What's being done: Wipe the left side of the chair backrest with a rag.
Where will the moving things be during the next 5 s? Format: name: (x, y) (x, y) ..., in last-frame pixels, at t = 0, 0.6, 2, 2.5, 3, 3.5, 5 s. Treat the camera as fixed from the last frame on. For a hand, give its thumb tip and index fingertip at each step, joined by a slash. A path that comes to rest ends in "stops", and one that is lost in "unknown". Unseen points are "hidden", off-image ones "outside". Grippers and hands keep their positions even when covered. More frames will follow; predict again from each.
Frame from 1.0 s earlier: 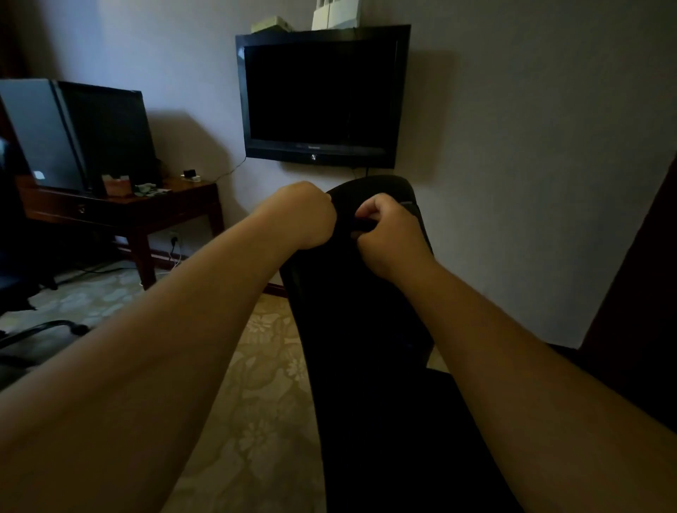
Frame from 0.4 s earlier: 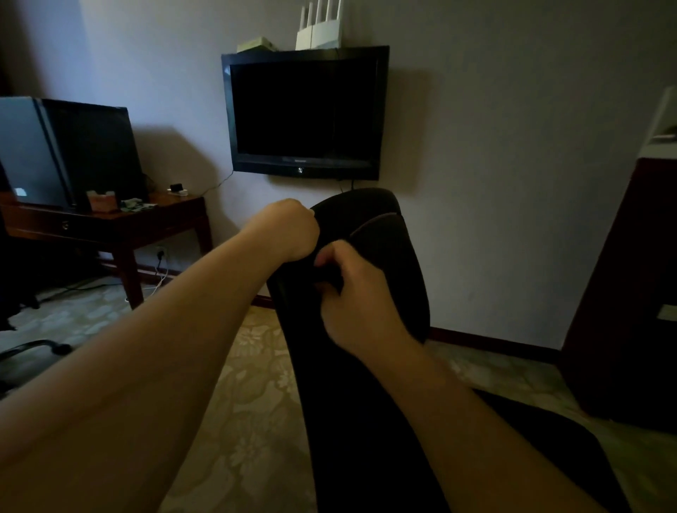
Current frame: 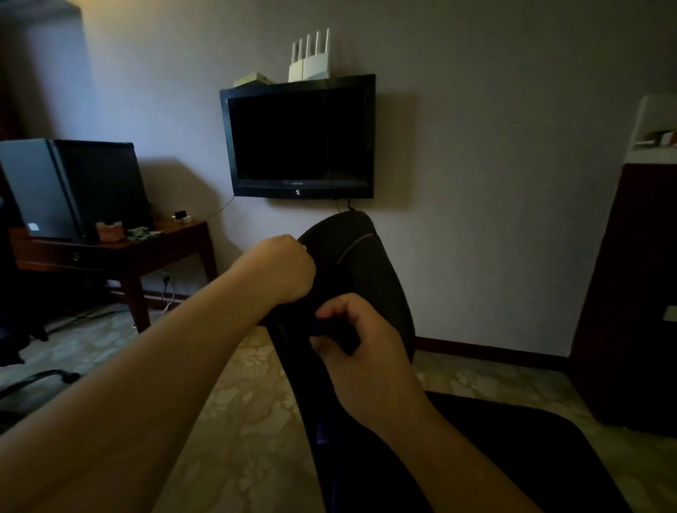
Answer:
dark blue rag: (336, 333) (332, 332) (351, 274) (346, 235) (355, 268) (350, 256) (349, 247)
black swivel office chair: (386, 428) (385, 385) (367, 391) (340, 360) (359, 377) (350, 373) (335, 357)
left hand: (298, 249)/(291, 265) (329, 233)/(320, 232) (326, 246)/(320, 248) (331, 241)/(323, 244) (328, 244)/(323, 248) (326, 241)/(319, 247) (326, 239)/(318, 245)
right hand: (316, 336)/(313, 320) (312, 327)/(308, 308) (331, 275)/(334, 263) (343, 241)/(344, 230) (339, 271)/(337, 253) (340, 259)/(333, 249) (339, 248)/(334, 240)

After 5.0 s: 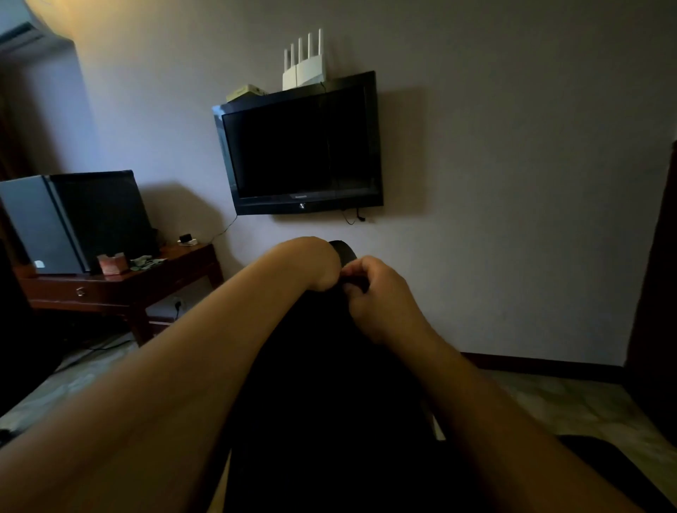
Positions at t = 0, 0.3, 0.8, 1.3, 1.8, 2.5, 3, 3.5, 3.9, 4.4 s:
dark blue rag: (357, 282) (356, 259) (357, 272) (360, 395) (341, 317) outside outside (334, 484) outside outside
black swivel office chair: (349, 434) (340, 411) (355, 429) outside outside outside outside outside outside outside
left hand: (327, 272)/(318, 278) (328, 265)/(323, 263) (330, 273)/(325, 273) (329, 253)/(318, 265) (291, 350)/(300, 327) (281, 304)/(282, 279) (291, 456)/(306, 449) outside/(326, 497) outside/(324, 512) outside
right hand: (343, 285)/(336, 274) (361, 263)/(355, 258) (361, 286)/(363, 284) (346, 400)/(330, 376) (347, 325)/(346, 312) outside/(302, 500) outside (319, 493)/(318, 461) outside outside

